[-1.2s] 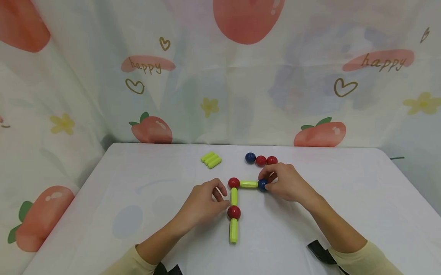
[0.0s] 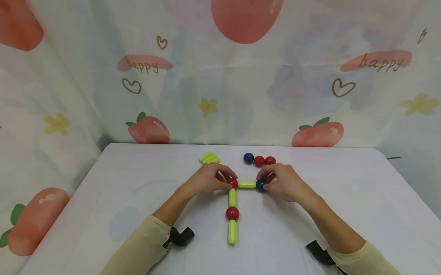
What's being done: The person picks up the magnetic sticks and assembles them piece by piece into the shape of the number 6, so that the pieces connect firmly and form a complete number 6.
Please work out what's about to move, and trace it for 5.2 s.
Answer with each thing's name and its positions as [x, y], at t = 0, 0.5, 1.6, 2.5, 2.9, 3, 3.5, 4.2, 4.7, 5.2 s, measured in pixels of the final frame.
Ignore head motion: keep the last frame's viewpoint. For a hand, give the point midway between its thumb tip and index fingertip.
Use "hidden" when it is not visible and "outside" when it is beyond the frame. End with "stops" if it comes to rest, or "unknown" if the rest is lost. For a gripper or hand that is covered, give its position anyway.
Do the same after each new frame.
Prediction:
red magnetic ball: [270, 160] [270, 160] [270, 160] [271, 167] [271, 168] [270, 168] [264, 179] [248, 207] [241, 223] [235, 239]
right hand: [267, 184] [267, 184] [275, 160] [276, 166] [277, 166] [276, 167] [270, 179] [254, 208] [245, 223] [240, 239]

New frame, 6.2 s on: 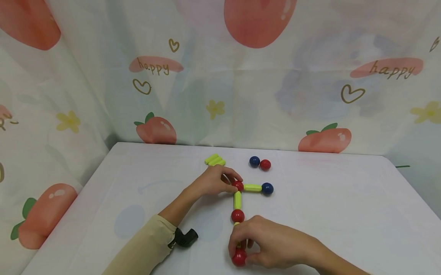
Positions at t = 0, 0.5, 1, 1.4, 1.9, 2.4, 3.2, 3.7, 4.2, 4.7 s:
right hand: [245, 259] [245, 260] [245, 259] [245, 258] [244, 257] [245, 255] [249, 236] [265, 196] [272, 186] [275, 188]

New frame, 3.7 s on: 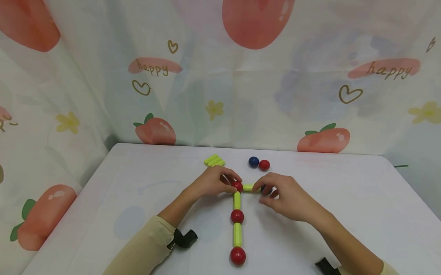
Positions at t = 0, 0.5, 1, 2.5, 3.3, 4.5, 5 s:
yellow-green magnetic stick: [218, 163] [218, 163] [218, 163] [220, 165] [220, 166] [233, 180] [245, 195]
left hand: [246, 186] [247, 186] [247, 186] [228, 165] [227, 165] [242, 181] [254, 196]
right hand: [264, 196] [271, 186] stops

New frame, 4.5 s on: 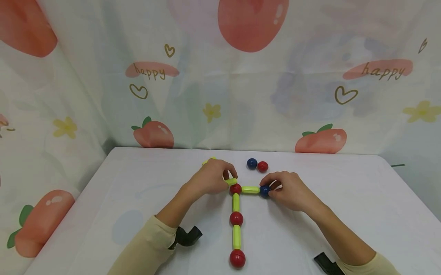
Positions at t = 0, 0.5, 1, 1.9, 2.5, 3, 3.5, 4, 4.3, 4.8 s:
yellow-green magnetic stick: [231, 182] [243, 196] [254, 211] [258, 221] [256, 220] stops
left hand: [240, 182] [253, 197] [264, 211] [268, 220] [266, 221] [266, 220] [266, 221] [263, 211] [257, 199] [235, 173]

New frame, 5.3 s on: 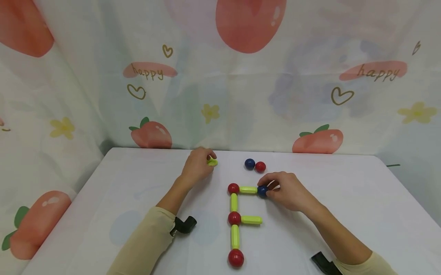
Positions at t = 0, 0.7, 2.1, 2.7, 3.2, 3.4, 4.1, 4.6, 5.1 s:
yellow-green magnetic stick: [212, 163] [213, 164] [216, 170] [225, 185] [237, 205] [242, 215] [257, 243] [258, 255] [258, 257]
left hand: [221, 163] [221, 163] [226, 171] [233, 187] [246, 206] [250, 215] [265, 242] [268, 252] [267, 255]

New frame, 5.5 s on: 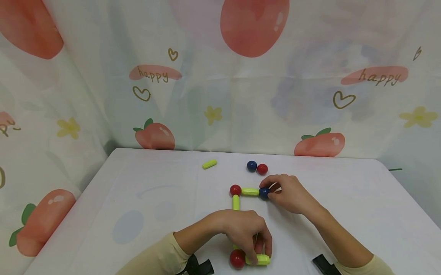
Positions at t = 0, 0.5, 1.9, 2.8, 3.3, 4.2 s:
left hand: [269, 257] [269, 258] [256, 211] [246, 190] stops
right hand: [272, 192] [272, 192] [272, 191] [272, 191] [271, 192] [269, 167]

